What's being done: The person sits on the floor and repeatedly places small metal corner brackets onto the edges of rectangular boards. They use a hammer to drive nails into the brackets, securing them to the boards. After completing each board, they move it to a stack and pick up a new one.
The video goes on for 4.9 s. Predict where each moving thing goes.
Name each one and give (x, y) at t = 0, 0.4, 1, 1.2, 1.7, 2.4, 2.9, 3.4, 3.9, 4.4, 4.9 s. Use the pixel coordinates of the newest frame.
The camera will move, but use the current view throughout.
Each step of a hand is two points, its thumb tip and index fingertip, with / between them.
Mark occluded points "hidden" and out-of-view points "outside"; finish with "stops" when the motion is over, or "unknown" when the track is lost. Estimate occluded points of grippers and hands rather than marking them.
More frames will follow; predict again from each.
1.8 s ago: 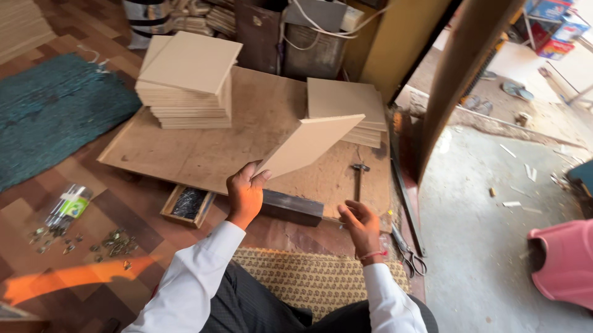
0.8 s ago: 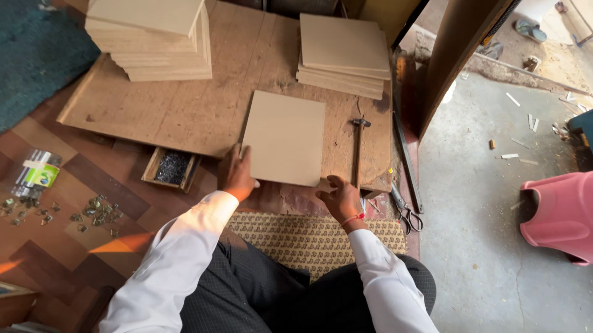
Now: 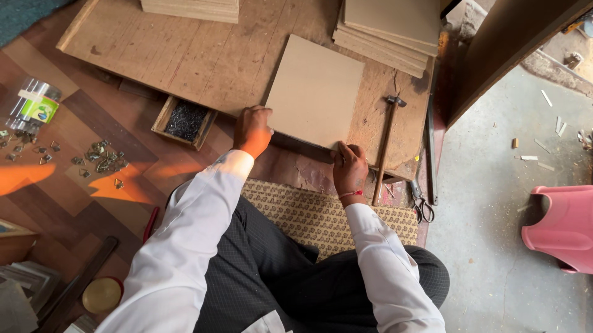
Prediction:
left hand: (268, 129)/(270, 111) (273, 125)/(267, 101) (108, 186)/(106, 181) (122, 179)/(118, 177) (200, 146)/(204, 141) (292, 136)/(290, 136) (303, 131)/(304, 133) (306, 134)/(304, 135) (305, 131)/(305, 133) (305, 129)/(305, 131) (212, 95)/(208, 99)
right hand: (336, 151)/(341, 142) (333, 158)/(343, 145) (308, 165)/(311, 155) (294, 189)/(293, 178) (279, 181)/(283, 170) (309, 159)/(305, 158) (311, 146)/(307, 146) (312, 145)/(308, 146) (314, 147)/(309, 145) (313, 144)/(307, 144) (309, 142)/(308, 146)

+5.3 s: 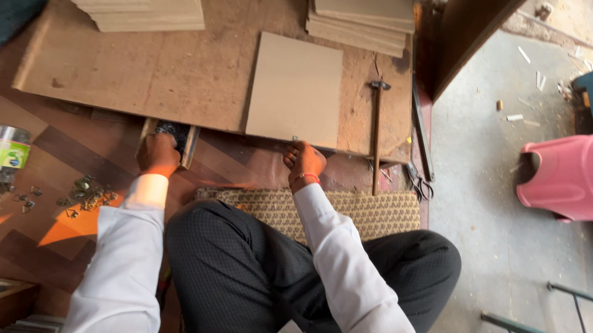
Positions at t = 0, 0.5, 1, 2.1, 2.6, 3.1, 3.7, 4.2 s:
wooden-handled hammer: (377, 135) (377, 135) (377, 135) (377, 135) (377, 135) (377, 135) (379, 133) (346, 180)
left hand: (173, 150)/(174, 142) (175, 143)/(176, 145) (172, 139)/(175, 138) (292, 134)/(295, 135) (295, 136)/(294, 135) (292, 134)/(293, 134) stops
right hand: (296, 139)/(299, 146) (298, 139)/(298, 145) (298, 139)/(299, 144) (301, 141)/(296, 142) (300, 141)/(297, 143) (301, 142)/(295, 142) (371, 151)/(390, 146) (340, 227)/(339, 215)

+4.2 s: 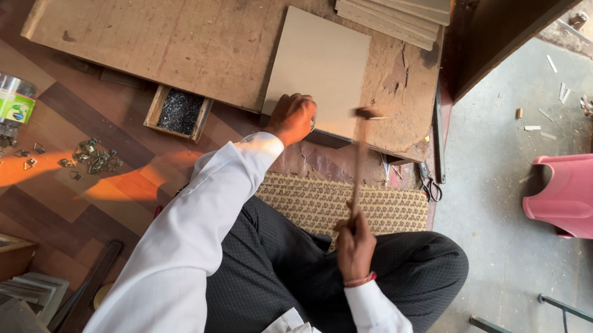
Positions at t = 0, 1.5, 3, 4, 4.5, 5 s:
wooden-handled hammer: (359, 173) (330, 175) (335, 172) (333, 175) (332, 173) (327, 170)
left hand: (305, 115)/(309, 121) (305, 117)/(308, 118) (308, 121)/(307, 121) (307, 120)/(305, 122) (308, 121)/(306, 114) (311, 126)/(307, 110)
right hand: (346, 220)/(347, 207) (328, 213)/(333, 200) (326, 213)/(329, 200) (326, 210)/(329, 200) (328, 210)/(337, 198) (328, 210)/(336, 195)

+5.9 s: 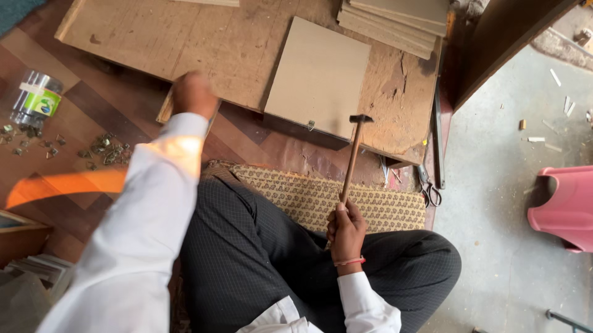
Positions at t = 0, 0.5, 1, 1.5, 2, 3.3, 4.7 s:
wooden-handled hammer: (350, 173) (354, 180) (353, 180) (351, 180) (350, 179) (330, 174) (342, 168)
left hand: (205, 91)/(205, 88) (194, 119)/(194, 119) (247, 100)/(252, 98) (309, 119)/(309, 119) (306, 122)/(307, 123) (308, 121)/(312, 122) (296, 129)/(310, 122)

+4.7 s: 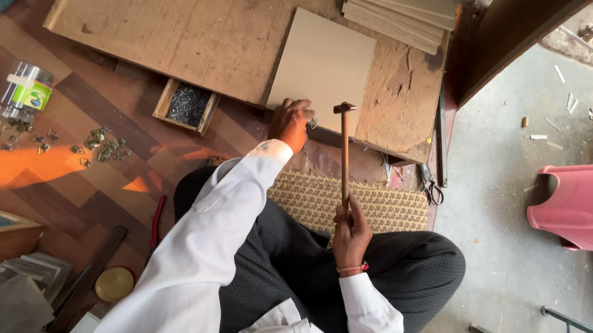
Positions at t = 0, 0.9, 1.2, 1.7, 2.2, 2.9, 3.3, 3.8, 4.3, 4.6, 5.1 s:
tan rectangular board: (323, 72) (323, 76) (323, 76) (323, 75) (320, 76) (298, 58) (323, 80) stops
wooden-handled hammer: (345, 166) (335, 175) (335, 173) (338, 174) (361, 183) (361, 183) (362, 182) (339, 176) (329, 173) (334, 172) (367, 162)
left hand: (297, 124)/(312, 117) (307, 116)/(301, 123) (306, 114)/(302, 124) (305, 114)/(302, 123) (312, 130)/(311, 131) (285, 87)/(279, 79) (303, 125)/(310, 115) (297, 115)/(295, 121) (301, 110)/(299, 121) stops
right hand: (340, 208)/(350, 194) (337, 208)/(344, 200) (338, 208)/(345, 200) (340, 205)/(340, 206) (355, 201)/(345, 196) (351, 199)/(341, 195) (352, 200)/(342, 196) (338, 206)/(339, 203) (338, 202)/(345, 194) (336, 202)/(342, 196) (359, 189)/(352, 184)

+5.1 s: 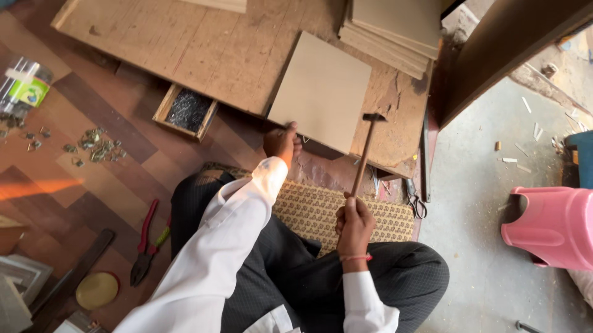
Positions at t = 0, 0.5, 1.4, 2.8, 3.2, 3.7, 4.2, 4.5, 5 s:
tan rectangular board: (322, 93) (320, 93) (326, 94) (383, 49) outside stops
tan rectangular board: hidden hidden outside outside outside outside outside outside (306, 71)
wooden-handled hammer: (359, 173) (362, 181) (372, 185) (372, 185) (372, 185) (372, 185) (372, 185) (372, 185) hidden
left hand: (295, 121)/(293, 133) (307, 139)/(304, 141) (312, 128)/(313, 123) (356, 55)/(358, 56) (361, 59)/(359, 56) outside outside (244, 17)/(244, 10) (261, 94)/(274, 89)
right hand: (350, 200)/(343, 195) (356, 197)/(365, 194) (349, 186)/(349, 178) (406, 169)/(407, 160) (370, 164)/(368, 159) (340, 195)/(357, 181) (372, 173)/(387, 168) (368, 161)/(384, 155) (384, 157)/(389, 135)

